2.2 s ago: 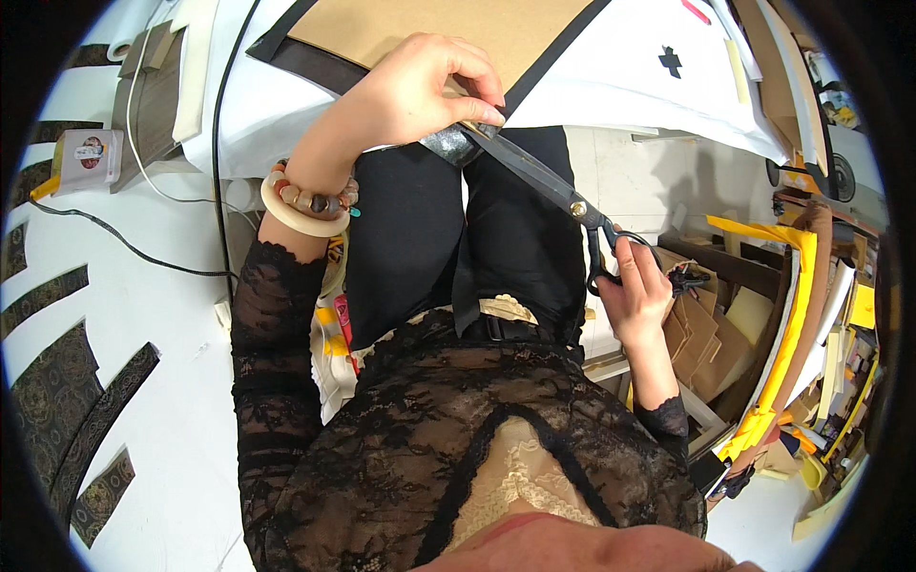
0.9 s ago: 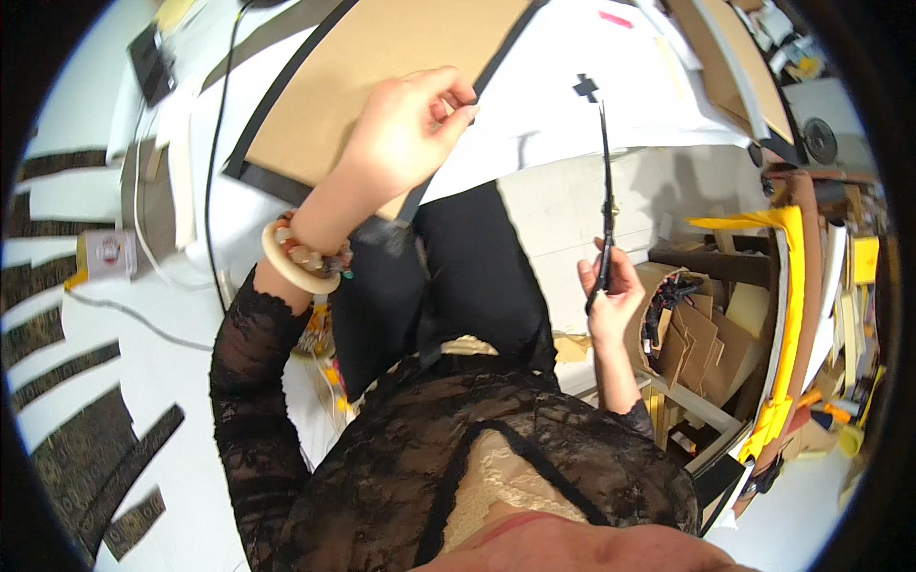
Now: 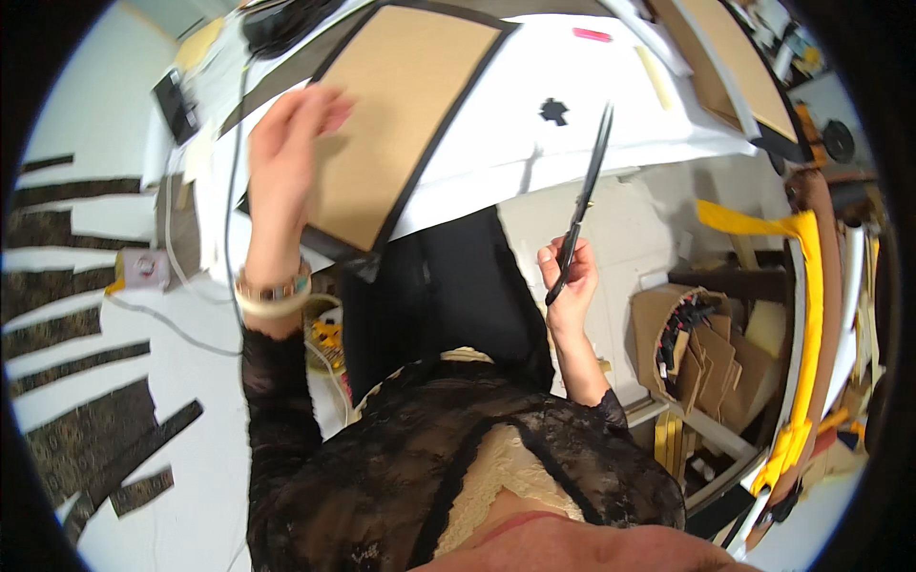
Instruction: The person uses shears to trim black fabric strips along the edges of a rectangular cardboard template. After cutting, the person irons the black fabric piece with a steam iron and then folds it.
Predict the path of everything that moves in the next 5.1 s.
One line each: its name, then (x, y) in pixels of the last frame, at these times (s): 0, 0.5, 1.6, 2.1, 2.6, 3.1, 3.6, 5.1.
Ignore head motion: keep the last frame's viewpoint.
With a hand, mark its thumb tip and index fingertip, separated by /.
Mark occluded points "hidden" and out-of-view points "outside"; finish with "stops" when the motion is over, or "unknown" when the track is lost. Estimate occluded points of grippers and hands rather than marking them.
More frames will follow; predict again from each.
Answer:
black-handled tailor's shears: (581, 209) (424, 181) (344, 186) (321, 227) (320, 249) (316, 233) (319, 166) (453, 212)
cardboard panel covered in black fabric: (386, 122) (382, 134) (457, 124) (455, 122) (452, 126) stops
left hand: (327, 100)/(347, 102) (302, 244)/(323, 247) (336, 248)/(347, 248) (339, 249)/(350, 249) (336, 255)/(352, 255) (366, 254)/(372, 249) (353, 268)/(360, 259) (347, 211)/(344, 207)
right hand: (537, 252)/(557, 246) (381, 245)/(414, 233) (387, 233)/(381, 201) (382, 233)/(357, 213) (373, 240)/(355, 225) (371, 232)/(355, 218) (350, 214)/(354, 199) (518, 245)/(493, 205)

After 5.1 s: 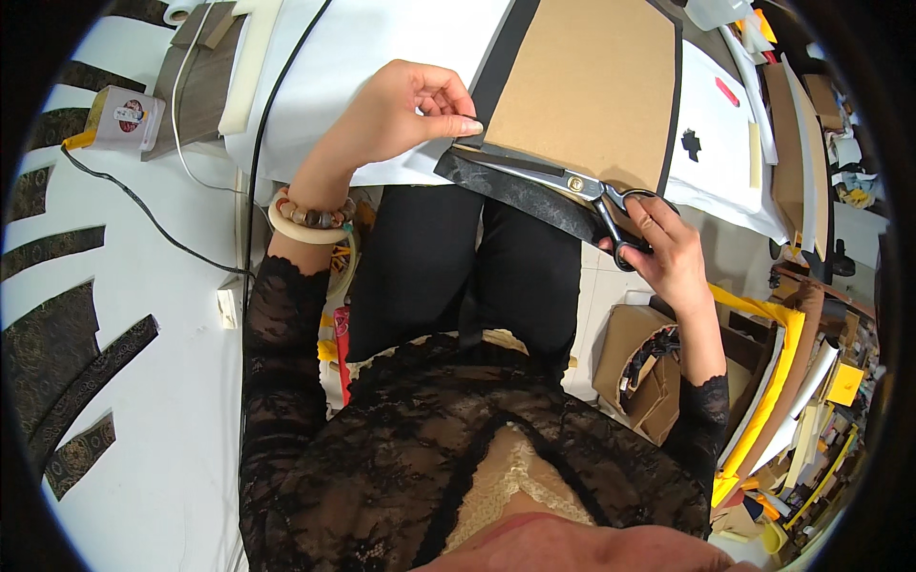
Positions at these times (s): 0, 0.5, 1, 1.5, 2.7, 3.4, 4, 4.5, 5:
black-handled tailor's shears: (575, 184) (575, 184) (575, 184) (574, 192) (714, 202) (758, 216) (761, 130) (774, 155) (774, 155)
cardboard panel covered in black fabric: (584, 93) (584, 90) (583, 89) (579, 89) (581, 84) (597, 54) (563, 69) (567, 55) (677, 194)
left hand: (471, 128)/(466, 122) (475, 128)/(465, 120) (475, 127)/(468, 121) (471, 120)/(462, 115) (467, 176)/(478, 122) (678, 146)/(672, 138) outside outside (706, 213)/(712, 188)
right hand: (625, 248)/(629, 202) (624, 245)/(624, 199) (624, 246)/(626, 203) (627, 246)/(628, 209) (631, 219)/(643, 224) (690, 228)/(694, 238) (727, 164)/(735, 154) (646, 115)/(673, 116) (784, 321)/(763, 305)

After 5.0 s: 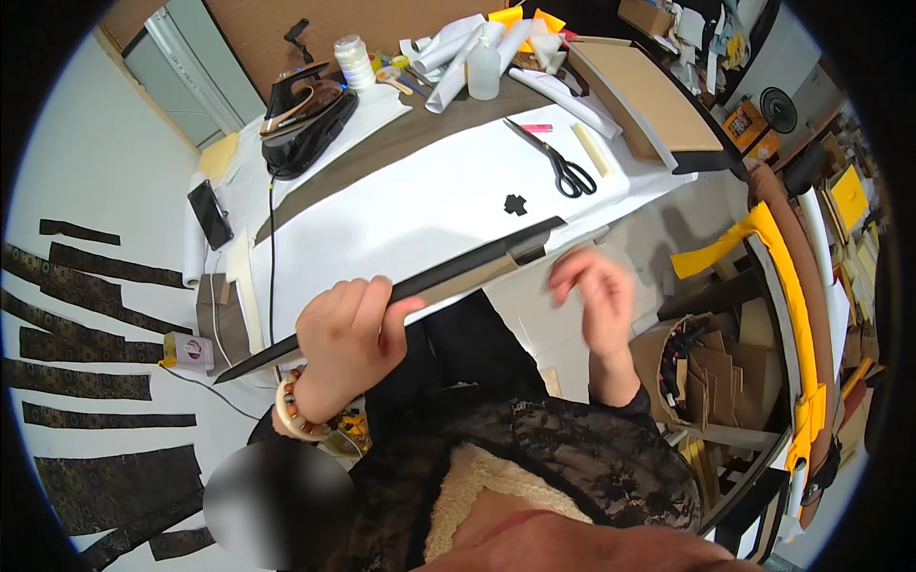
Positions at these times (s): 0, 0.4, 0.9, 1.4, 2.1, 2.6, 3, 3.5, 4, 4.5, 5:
cardboard panel covered in black fabric: (422, 286) (446, 311) (479, 307) (416, 250) (394, 176) (356, 165) (350, 168) (381, 187) (387, 195) (383, 195) (381, 203)
left hand: (403, 295)/(382, 291) (386, 364)/(401, 362) (350, 339)/(359, 334) (367, 296)/(379, 293) (307, 271)/(351, 228) (416, 257)/(402, 213) (417, 293)/(391, 240) (423, 319)/(403, 259) (427, 337)/(414, 283) (406, 332)/(393, 284) (411, 339)/(398, 290)
right hand: (568, 278)/(558, 281) (658, 369)/(560, 364) (683, 333)/(603, 302) (567, 235)/(539, 222) (521, 215)/(502, 179) (477, 264)/(489, 196) (482, 251)/(500, 181) (523, 176)/(529, 145) (555, 118)/(560, 101) (533, 146)/(518, 131) (542, 125)/(530, 128)

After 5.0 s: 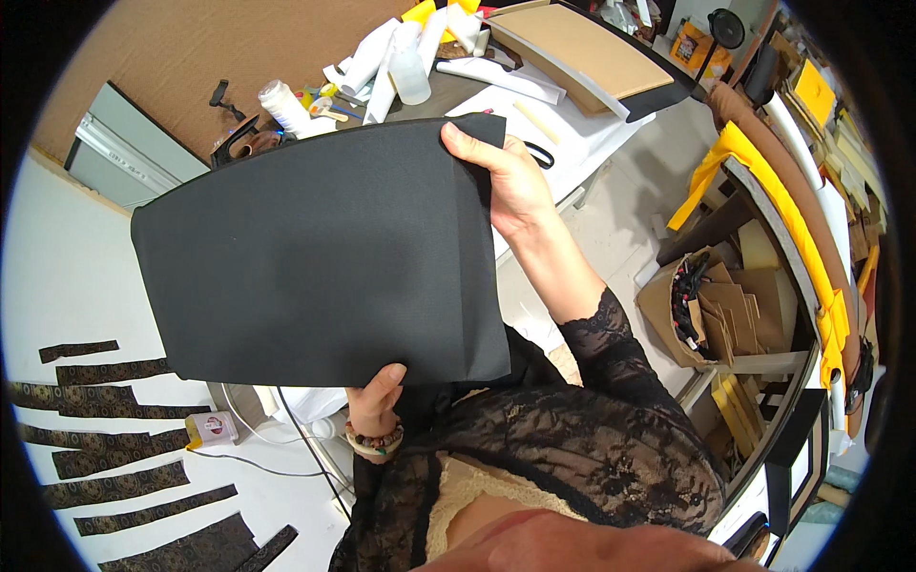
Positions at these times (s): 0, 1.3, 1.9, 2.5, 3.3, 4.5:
cardboard panel covered in black fabric: (326, 257) (345, 260) (320, 253) (140, 423) (145, 398) (196, 292)
black and copper steam iron: (246, 140) (246, 140) (246, 140) (227, 171) (224, 163) (289, 226)
left hand: (397, 375)/(371, 332) (377, 371)/(365, 322) (368, 355)/(351, 309) (239, 399)/(205, 400) (216, 375)/(190, 380) (298, 329)/(264, 308)
right hand: (450, 130)/(443, 135) (444, 255)/(420, 248) (443, 350)/(417, 313) (228, 199)/(222, 195) (228, 140)/(220, 125) (387, 220)/(387, 146)

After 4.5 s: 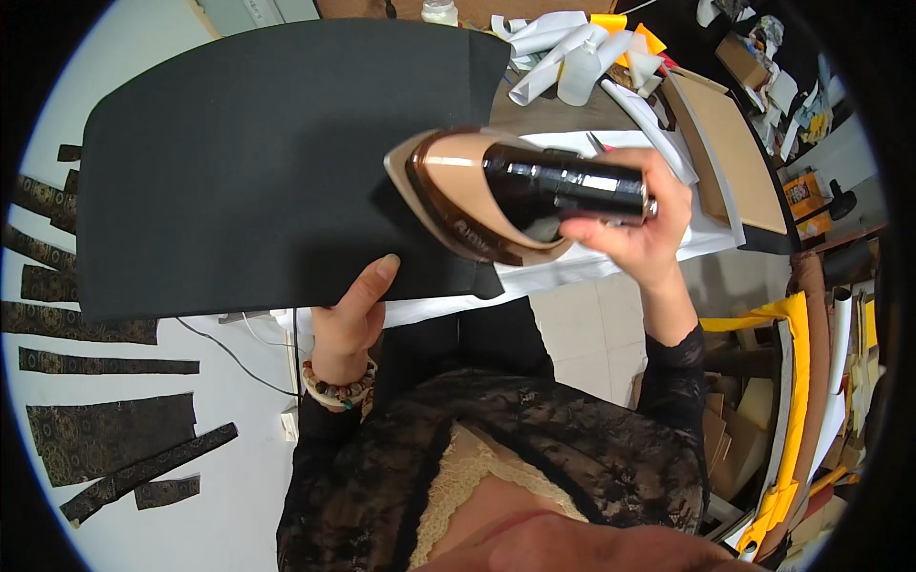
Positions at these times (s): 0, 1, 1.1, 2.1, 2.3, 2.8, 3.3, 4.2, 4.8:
cardboard panel covered in black fabric: (286, 172) (373, 159) (378, 161) (412, 156) (401, 157) (379, 145) (425, 170) (418, 166) (398, 155)
black and copper steam iron: (501, 193) (654, 200) (651, 205) (610, 306) (596, 317) (599, 306) (630, 303) (612, 292) (625, 261)
left hand: (386, 272)/(360, 230) (356, 279)/(359, 216) (355, 279)/(360, 215) (391, 236)/(413, 221) (399, 237)/(416, 216) (423, 253)/(423, 210) (378, 236)/(408, 214) (385, 246)/(414, 233) (405, 274)/(414, 218)
right hand: (554, 229)/(601, 165) (679, 232)/(712, 183) (671, 241)/(707, 190) (605, 321)/(648, 263) (603, 324)/(648, 271) (618, 297)/(653, 246) (646, 304)/(689, 250) (611, 305)/(663, 255) (632, 265)/(675, 232)

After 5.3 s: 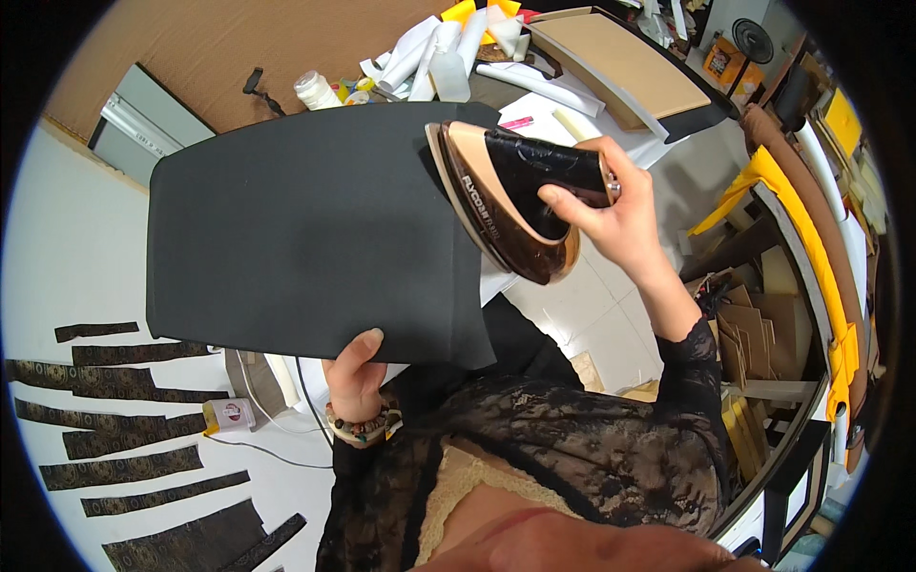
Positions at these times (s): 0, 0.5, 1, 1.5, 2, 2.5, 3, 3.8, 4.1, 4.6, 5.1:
cardboard panel covered in black fabric: (318, 236) (315, 248) (299, 262) (262, 270) (271, 266) (269, 276) hidden hidden hidden hidden (293, 252)
black and copper steam iron: (512, 193) (513, 230) (525, 213) (484, 236) (480, 233) (491, 216) (488, 214) (477, 215) (474, 216) (457, 255) (526, 217)
left hand: (368, 336)/(350, 289) (330, 357)/(316, 305) (311, 367)/(301, 318) (362, 382)/(334, 341) (371, 385)/(345, 342) (382, 390)/(354, 350) unknown
right hand: (540, 200)/(570, 168) (545, 223)/(565, 190) (564, 222)/(581, 177) (542, 237)/(551, 197) (539, 236)/(546, 197) (545, 211)/(553, 180) (537, 212)/(550, 176) (524, 216)/(541, 181) (519, 215)/(536, 179) (500, 264)/(513, 216) (566, 242)/(586, 193)

